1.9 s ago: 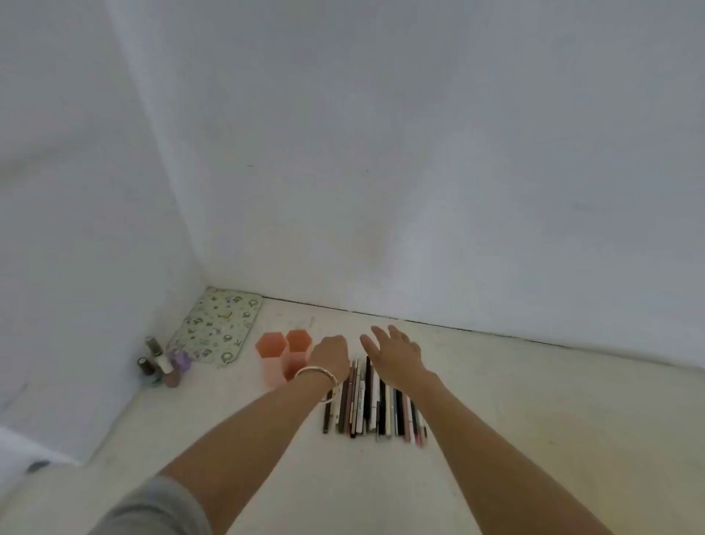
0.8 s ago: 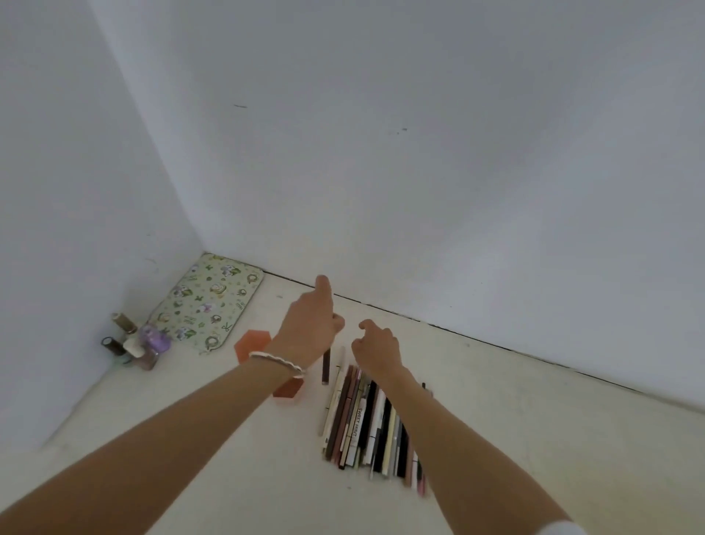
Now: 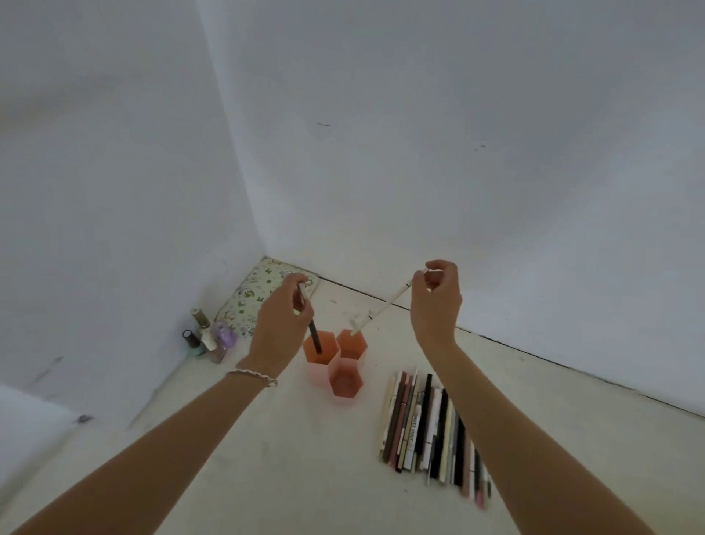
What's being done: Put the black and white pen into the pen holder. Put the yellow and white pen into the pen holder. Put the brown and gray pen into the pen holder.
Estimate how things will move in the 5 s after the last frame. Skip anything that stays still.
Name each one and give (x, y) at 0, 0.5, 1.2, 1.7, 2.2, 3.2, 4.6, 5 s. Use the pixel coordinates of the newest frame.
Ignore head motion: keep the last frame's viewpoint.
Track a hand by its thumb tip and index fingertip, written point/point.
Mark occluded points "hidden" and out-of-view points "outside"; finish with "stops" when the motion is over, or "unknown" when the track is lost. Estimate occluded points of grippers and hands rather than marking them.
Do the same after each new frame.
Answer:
black and white pen: (311, 322) (321, 353) stops
slim cream-white pen: (386, 306) (346, 320) (336, 343) hidden hidden hidden hidden hidden
pale yellow pen: (387, 408) (387, 408) (391, 365) (394, 331) (367, 308) hidden hidden hidden
white pen: (391, 411) (391, 411) (391, 411) (391, 411) (394, 409) (335, 352) hidden hidden
dark brown pen: (393, 421) (393, 421) (393, 421) (393, 421) (393, 421) (393, 421) (393, 332) (314, 301)
left hand: (307, 303)/(308, 282) (273, 311)/(284, 295) (386, 399)/(388, 385) (400, 345)/(395, 333) (370, 297)/(360, 255) (306, 351)/(321, 346) (397, 313)/(394, 303) (310, 287)/(302, 257)
right hand: (421, 274)/(426, 267) (354, 311)/(351, 304) (467, 352)/(460, 334) (430, 355)/(422, 343) (405, 356)/(402, 360) (349, 334)/(341, 324) (416, 365)/(415, 363) (441, 300)/(439, 300)

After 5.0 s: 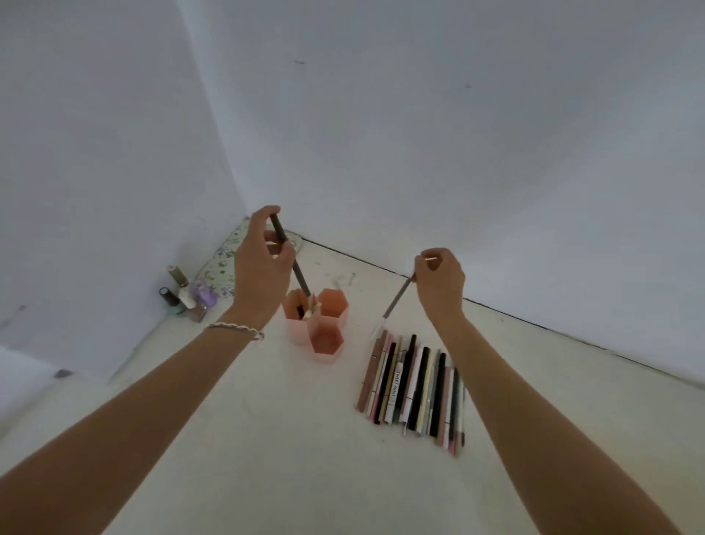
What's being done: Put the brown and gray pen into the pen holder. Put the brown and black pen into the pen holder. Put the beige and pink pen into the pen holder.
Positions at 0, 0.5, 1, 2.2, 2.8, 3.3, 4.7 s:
gray pen with clear cap: (395, 300) (327, 272) (309, 300) hidden hidden hidden hidden
rose-brown pen: (370, 375) (370, 375) (370, 375) (376, 301) hidden hidden hidden
black pen: hidden hidden hidden (409, 349) (366, 264) (322, 291) (297, 306)
beige pen: hidden hidden hidden (364, 383) (364, 383) (364, 383) (374, 270)
left hand: (286, 242)/(278, 210) (251, 281)/(264, 267) (356, 349)/(366, 349) (382, 316)/(370, 256) (281, 295)/(285, 273) (302, 327)/(315, 330) (382, 300)/(379, 293)
right hand: (423, 259)/(421, 259) (361, 237)/(363, 236) (383, 277)/(378, 268) (421, 324)/(416, 325) (407, 234)/(404, 224) (338, 284)/(330, 275) (395, 320)/(395, 325)

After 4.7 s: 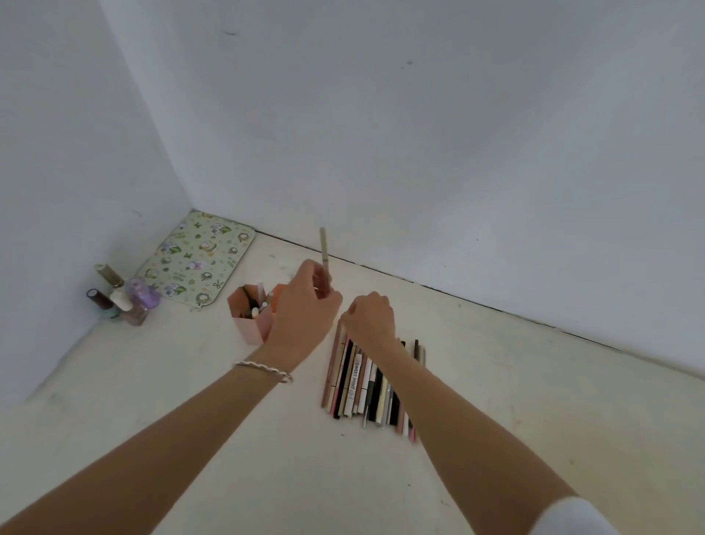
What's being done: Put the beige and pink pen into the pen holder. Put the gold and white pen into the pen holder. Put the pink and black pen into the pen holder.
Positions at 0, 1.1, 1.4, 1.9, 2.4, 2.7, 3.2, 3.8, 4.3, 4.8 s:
beige pen: (325, 259) (228, 295) (228, 295) (228, 295) (228, 295) (228, 295) hidden hidden hidden hidden
dusty pink pen: (332, 366) (245, 258) hidden hidden hidden hidden hidden hidden hidden hidden
slim gold pen: hidden (300, 401) (300, 401) (326, 343) (343, 305) (319, 302) (257, 302) hidden hidden hidden
white pen with lettering: (354, 383) (354, 383) (354, 383) (354, 383) (354, 383) (355, 361) (358, 325) (261, 264) (255, 296) hidden
pink and silver pen: (337, 375) (337, 375) (337, 375) (337, 375) (337, 375) (337, 375) (337, 375) (337, 375) (337, 375) (314, 353)
left hand: (334, 290)/(331, 283) (184, 284)/(193, 257) (222, 304)/(233, 302) (340, 360)/(336, 355) (343, 323)/(338, 314) (331, 320)/(309, 270) (281, 281)/(265, 245) (187, 285)/(197, 268) (266, 367)/(268, 375) (312, 377)/(305, 373)
right hand: (353, 311)/(354, 317) (311, 221)/(314, 211) (277, 275)/(274, 265) (418, 288)/(409, 271) (369, 353)/(366, 352) (354, 357)/(353, 351) (353, 334)/(368, 305) (273, 254)/(283, 230) (332, 277)/(324, 257) (382, 315)/(373, 296)

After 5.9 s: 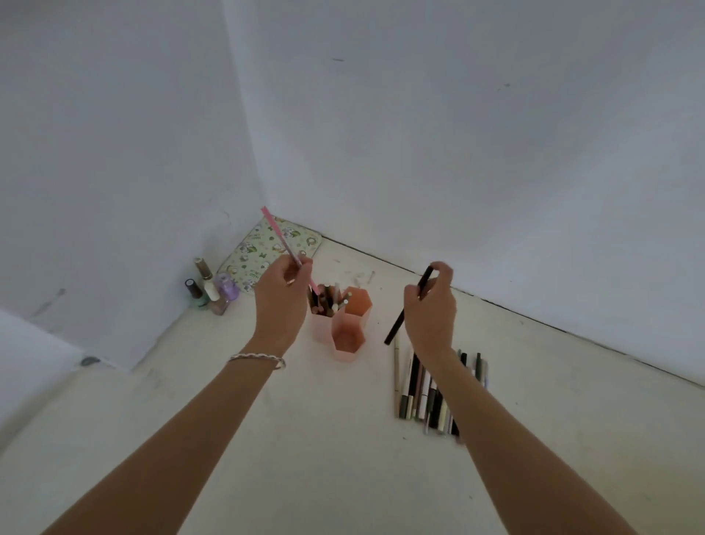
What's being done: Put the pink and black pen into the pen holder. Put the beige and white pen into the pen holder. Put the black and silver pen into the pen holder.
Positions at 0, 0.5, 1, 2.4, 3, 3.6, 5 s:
black eyeliner pen: (409, 304) (385, 251) (337, 300) hidden hidden hidden hidden
long beige pen: (397, 375) (397, 375) (397, 375) (381, 278) hidden hidden hidden
white pen with gray cap: (405, 386) (405, 386) (405, 386) (402, 403) (374, 262) hidden hidden
black and silver pen: (413, 384) (413, 384) (413, 384) (413, 384) (413, 384) (413, 384) (439, 327)
thin lavender brush pen: hidden hidden (474, 391) hidden hidden hidden (490, 383)
left hand: (306, 266)/(312, 268) (330, 274)/(307, 254) (324, 282)/(336, 273) (383, 276)/(367, 212) (293, 269)/(299, 259) (393, 322)/(402, 313) (440, 317)/(445, 281)
right hand: (416, 291)/(426, 268) (403, 242)/(424, 212) (367, 291)/(360, 276) (403, 355)/(400, 337) (391, 248)/(408, 228) (437, 284)/(432, 261) (494, 373)/(495, 370)

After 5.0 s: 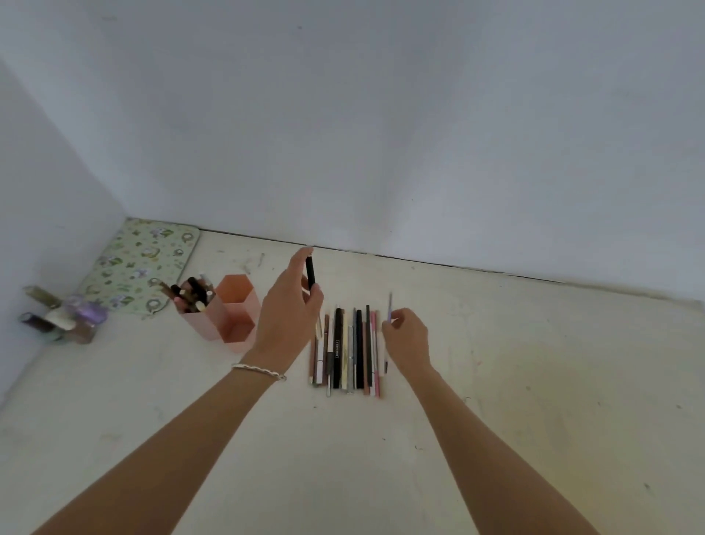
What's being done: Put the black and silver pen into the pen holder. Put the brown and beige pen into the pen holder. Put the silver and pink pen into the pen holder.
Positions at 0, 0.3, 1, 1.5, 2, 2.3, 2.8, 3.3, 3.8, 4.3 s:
black and silver pen: (314, 292) (223, 241) (237, 280) stops
thin lavender brush pen: (388, 331) (373, 266) (250, 266) (244, 264) stops
brown pen: (312, 360) (312, 360) (312, 360) (313, 314) (315, 273) (311, 270) (268, 272) (230, 274) stops
beige makeup pen: hidden hidden hidden hidden hidden (381, 358) (325, 250) (244, 273) (251, 268) (251, 268)
silver-gray pen: hidden (300, 357) (300, 357) (300, 357) (300, 357) (300, 357) (300, 357) (300, 357) (308, 331) (314, 309)
left hand: (314, 283)/(309, 246) (219, 232)/(211, 206) (204, 241)/(201, 213) (302, 329)/(302, 317) (319, 283)/(311, 258) (314, 264)/(309, 226) (223, 249)/(221, 240) (202, 223)/(202, 198) (308, 330)/(307, 323) (313, 297)/(309, 284)
right hand: (389, 321)/(391, 318) (378, 257)/(401, 226) (250, 273)/(253, 249) (394, 267)/(394, 234) (394, 320)/(393, 309) (384, 337)/(385, 313) (331, 241)/(355, 203) (253, 274)/(249, 247) (406, 277)/(403, 247) (396, 325)/(392, 312)

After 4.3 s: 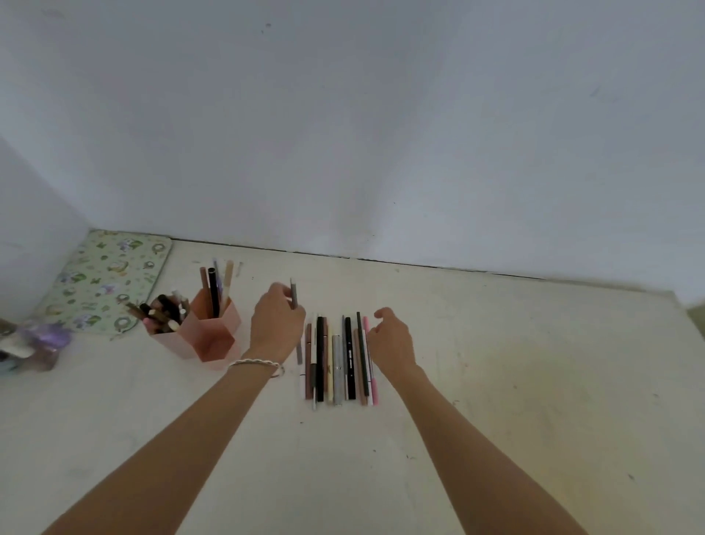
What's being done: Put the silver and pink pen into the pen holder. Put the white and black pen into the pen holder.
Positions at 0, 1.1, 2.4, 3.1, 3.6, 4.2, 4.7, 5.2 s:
silver-gray pen: (296, 321) (191, 243) hidden hidden hidden hidden hidden hidden
pink and silver pen: (370, 360) (350, 279) (218, 284) stops
white makeup pen: (298, 365) (298, 365) hidden (295, 293) (276, 278) (207, 311) stops
thin black pencil: (361, 354) (361, 354) (361, 354) (361, 354) (355, 342) (278, 266) (252, 279) (232, 290)
thin white brush pen: (367, 364) (377, 337) (467, 287) stops
reddish-brown pen: (307, 362) (307, 362) (307, 362) (307, 362) (307, 362) (307, 362) (307, 362) (290, 344)
left hand: (295, 307)/(290, 294) (189, 221)/(183, 191) (288, 329)/(287, 327) (298, 290)/(291, 260) (276, 269)/(269, 225) (198, 264)/(195, 254) (234, 288)/(235, 281) (296, 351)/(281, 342)
right hand: (381, 332)/(377, 318) (357, 251)/(369, 227) (352, 275)/(344, 252) (366, 328)/(366, 321) (359, 327)/(355, 326) (289, 255)/(310, 229) (281, 289)/(274, 267) (397, 324)/(388, 308)

